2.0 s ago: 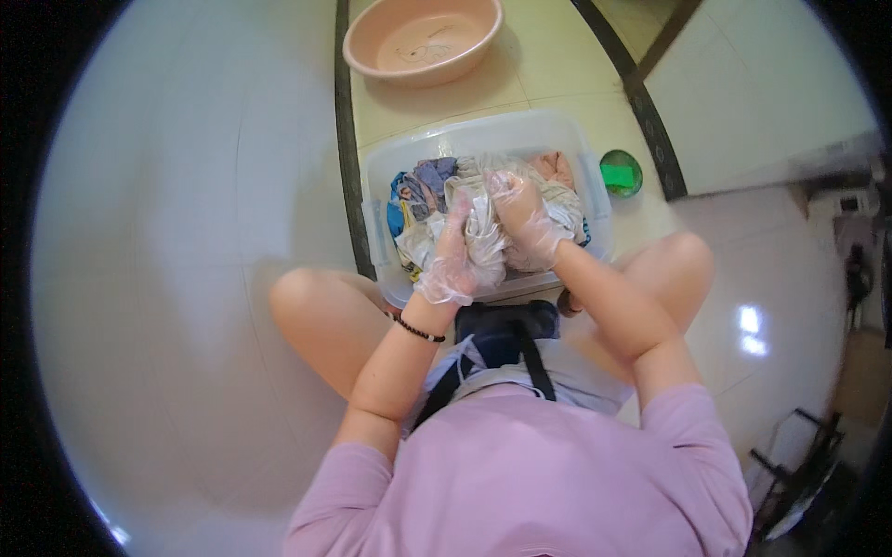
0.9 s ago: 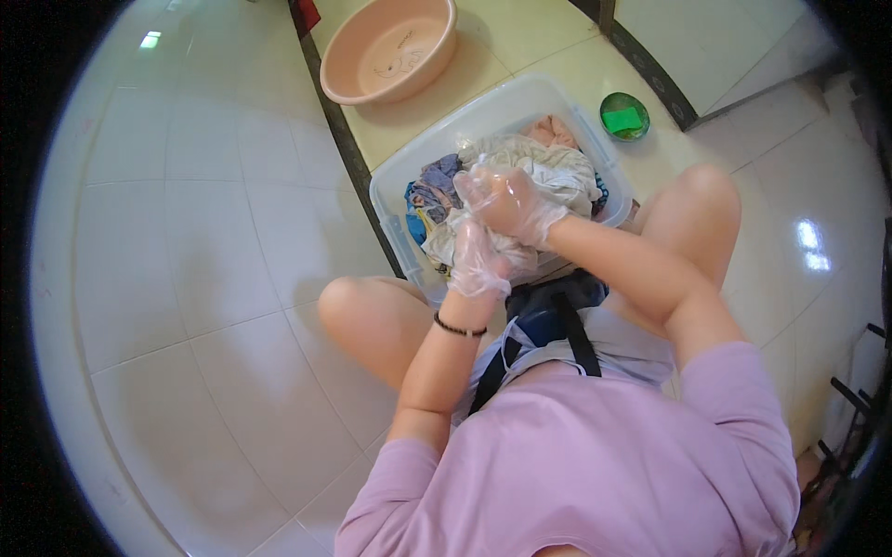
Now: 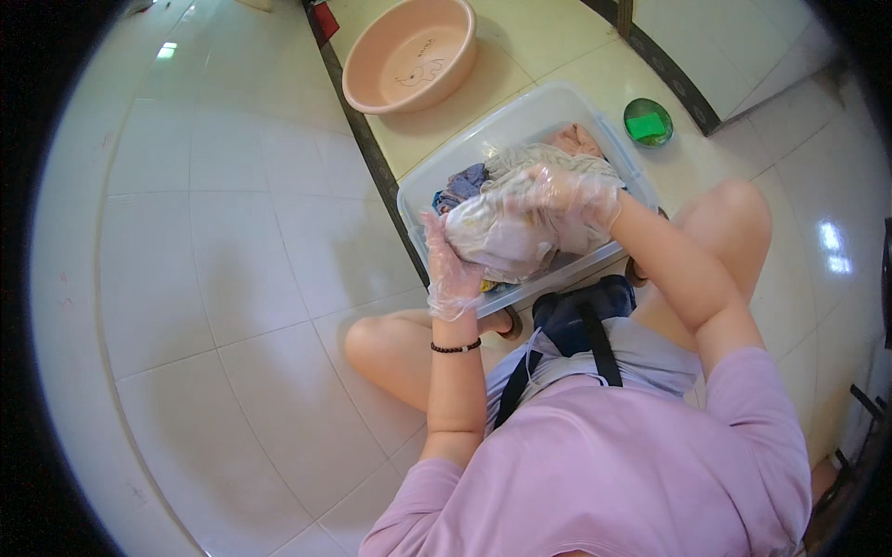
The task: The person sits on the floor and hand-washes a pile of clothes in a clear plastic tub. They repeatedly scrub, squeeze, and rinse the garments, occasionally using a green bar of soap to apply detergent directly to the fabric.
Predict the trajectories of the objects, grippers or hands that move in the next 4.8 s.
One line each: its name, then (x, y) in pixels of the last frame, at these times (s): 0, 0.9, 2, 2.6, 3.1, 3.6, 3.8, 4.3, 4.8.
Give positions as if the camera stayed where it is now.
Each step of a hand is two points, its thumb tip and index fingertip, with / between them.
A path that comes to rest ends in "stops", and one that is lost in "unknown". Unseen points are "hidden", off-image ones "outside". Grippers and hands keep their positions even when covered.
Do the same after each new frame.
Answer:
off-white garment: (513, 216) (562, 191) (570, 191) (566, 193) (556, 195) (561, 198) (558, 200) (551, 200) (537, 227)
left hand: (435, 212)/(468, 202) (485, 206)/(496, 185) (481, 203)/(504, 197) (484, 215)/(499, 198) (461, 215)/(486, 197) (477, 218)/(497, 208) (475, 219)/(494, 205) (442, 220)/(473, 207) (476, 207)/(510, 193)
right hand: (502, 196)/(503, 199) (494, 223)/(492, 214) (484, 218)/(498, 211) (491, 217)/(498, 209) (471, 216)/(480, 218) (485, 256)/(487, 236) (474, 244)/(480, 241) (460, 256)/(478, 244) (491, 178)/(498, 182)

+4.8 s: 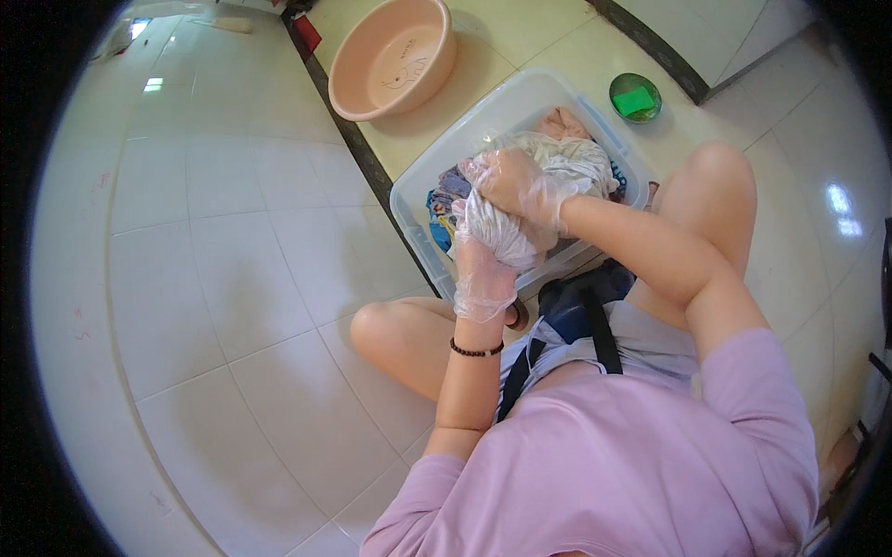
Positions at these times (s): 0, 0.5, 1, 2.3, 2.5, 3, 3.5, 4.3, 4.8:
off-white garment: (523, 216) (505, 219) (493, 209) (513, 185) (526, 199) (532, 186) (516, 212) (517, 214) (491, 196)
left hand: (457, 203)/(492, 184) (437, 214)/(451, 199) (421, 204)/(446, 186) (422, 215)/(436, 188) (456, 186)/(477, 173) (449, 212)/(467, 190) (461, 195)/(481, 177) (459, 197)/(490, 183) (403, 211)/(447, 188)
right hand: (470, 172)/(479, 175) (471, 204)/(466, 192) (472, 155)/(456, 144) (436, 221)/(438, 203) (456, 183)/(475, 180) (441, 232)/(449, 222) (466, 166)/(474, 178) (467, 170)/(475, 170) (495, 120)/(454, 114)

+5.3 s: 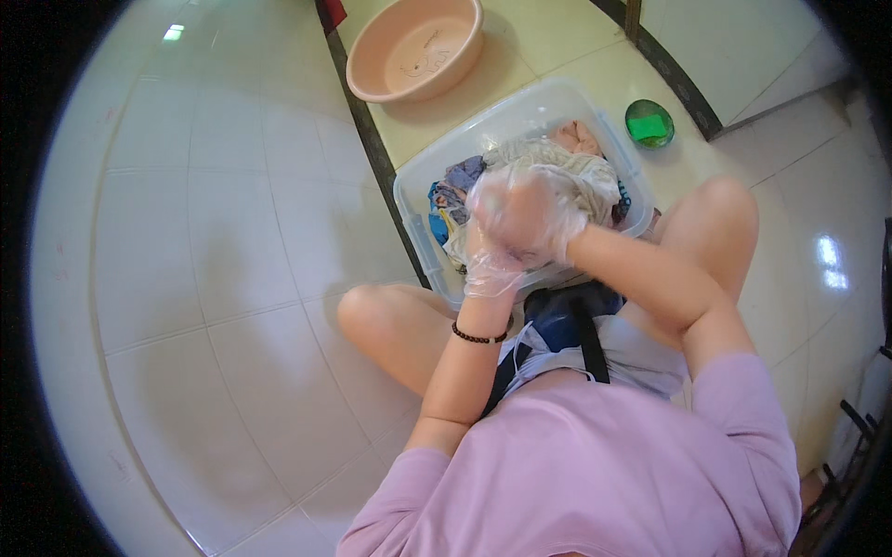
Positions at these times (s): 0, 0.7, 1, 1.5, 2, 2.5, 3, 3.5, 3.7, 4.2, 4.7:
off-white garment: (551, 181) (526, 208) (522, 205) (505, 213) (513, 202) (564, 178) (536, 185) (525, 186) (546, 196) (560, 212) (536, 194)
left hand: (510, 204)/(513, 187) (447, 209)/(484, 196) (463, 211)/(510, 201) (442, 216)/(464, 204) (451, 259)/(453, 245) (554, 226)/(545, 191) (457, 193)/(470, 196) (469, 178)/(473, 180) (503, 171)/(497, 157) (514, 174)/(521, 172) (467, 184)/(473, 181)
right hand: (478, 213)/(486, 209) (520, 131)/(536, 122) (522, 201)/(536, 226) (539, 183)/(545, 147) (576, 142)/(555, 130) (650, 60)/(609, 56) (644, 77)/(646, 78) (578, 123)/(571, 99) (560, 155)/(544, 142) (560, 156)/(566, 159) (563, 126)/(562, 129)

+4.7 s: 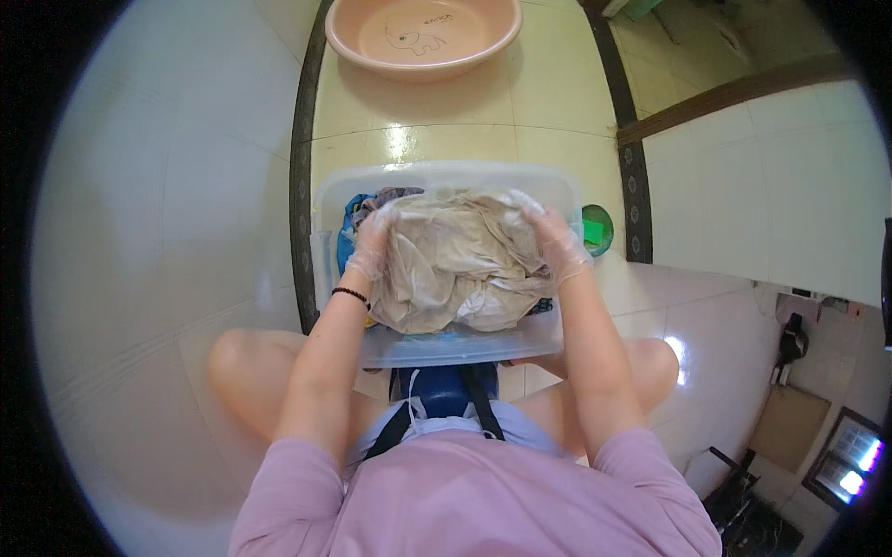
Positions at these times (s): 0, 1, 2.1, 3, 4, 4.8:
off-white garment: (460, 260) (464, 273) (450, 274) (471, 264) (458, 265) (482, 279)
green soap bar: (594, 233) (594, 233) (566, 227) (421, 257) (393, 274) (415, 249)
left hand: (392, 216)/(396, 212) (402, 290)/(387, 292) (374, 292)/(374, 295) (393, 279)/(390, 290) (383, 276)/(394, 279) (389, 280)/(407, 286)
right hand: (523, 209)/(517, 206) (544, 248)/(559, 226) (574, 233)/(578, 213) (408, 274)/(413, 251) (385, 277)/(395, 258) (408, 255)/(415, 238)

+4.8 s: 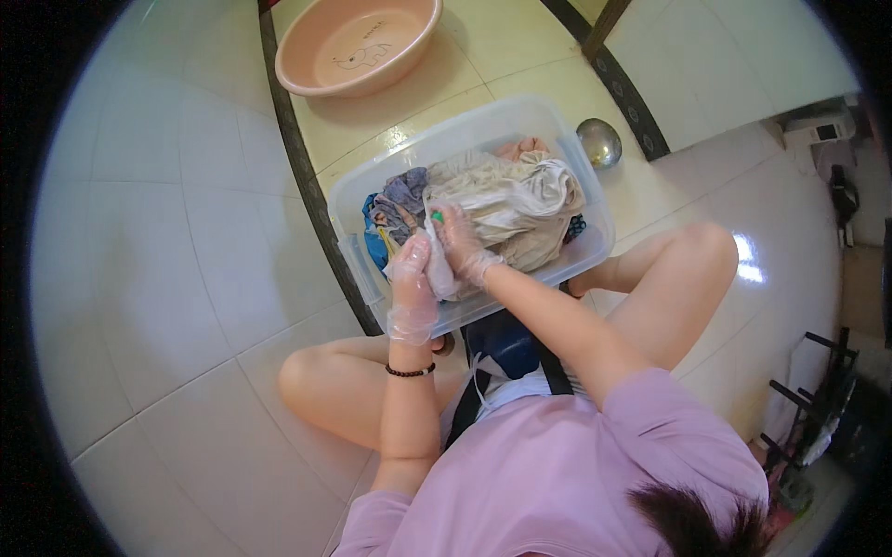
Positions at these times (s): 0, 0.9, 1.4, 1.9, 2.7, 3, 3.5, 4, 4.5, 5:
off-white garment: (499, 212) (479, 225) (474, 233) (486, 222) (491, 246) (463, 253) (471, 230) (462, 244) (484, 257) (492, 237)
green soap bar: (439, 219) (518, 161) (592, 159) (599, 146) stops
left hand: (414, 244)/(433, 244) (395, 245)/(402, 256) (376, 269)/(372, 280) (413, 263)/(413, 269) (457, 282)/(456, 271) (362, 252)/(373, 245) (453, 214)/(472, 212) (440, 223)/(463, 231) (406, 227)/(454, 224) (443, 222)/(462, 217)
right hand: (434, 225)/(434, 209) (522, 130)/(507, 132) (582, 151)/(588, 153) (597, 108)/(604, 108) (490, 225)/(460, 203) (518, 218)/(494, 187) (453, 231)/(460, 199) (449, 266)/(450, 255) (506, 244)/(509, 244) (468, 231)/(479, 240)

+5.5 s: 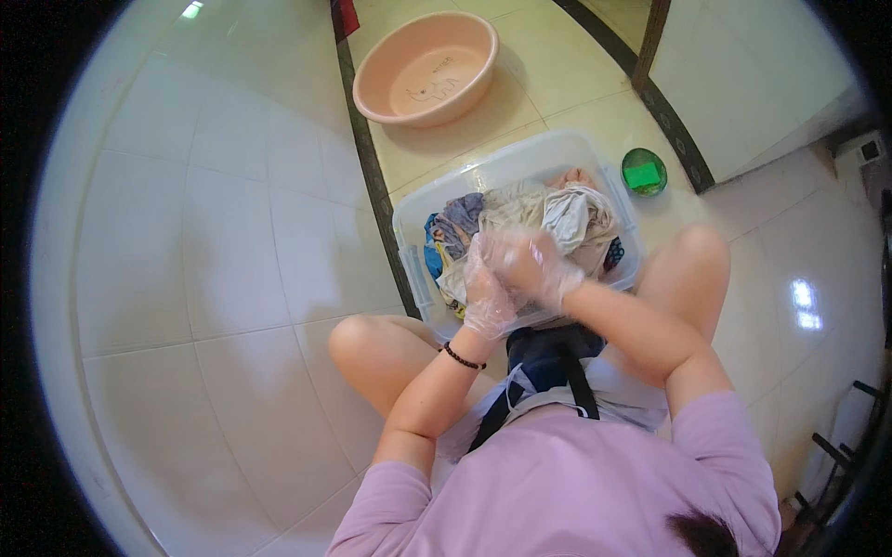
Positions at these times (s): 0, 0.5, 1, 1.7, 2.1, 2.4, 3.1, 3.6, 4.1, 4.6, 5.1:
off-white garment: (537, 230) (538, 235) (549, 236) (561, 227) (551, 237) (526, 250) (506, 254) (536, 246) (537, 242) (532, 245) (516, 250)
left hand: (482, 236)/(501, 231) (457, 246)/(483, 229) (476, 231)/(506, 226) (492, 232)/(510, 230) (468, 246)/(486, 226) (469, 219)/(503, 215) (373, 234)/(404, 251) (494, 297)/(494, 293) (504, 260)/(501, 251) (506, 290)/(505, 288) (494, 207)/(494, 190)
right hand: (480, 255)/(487, 249) (470, 259)/(476, 260) (488, 235)/(494, 239) (494, 237)/(499, 237) (470, 268)/(475, 267) (503, 188)/(513, 212) (551, 227)/(547, 220) (612, 242)/(612, 237) (572, 253)/(578, 250) (569, 217)/(577, 215) (519, 184)/(524, 185)

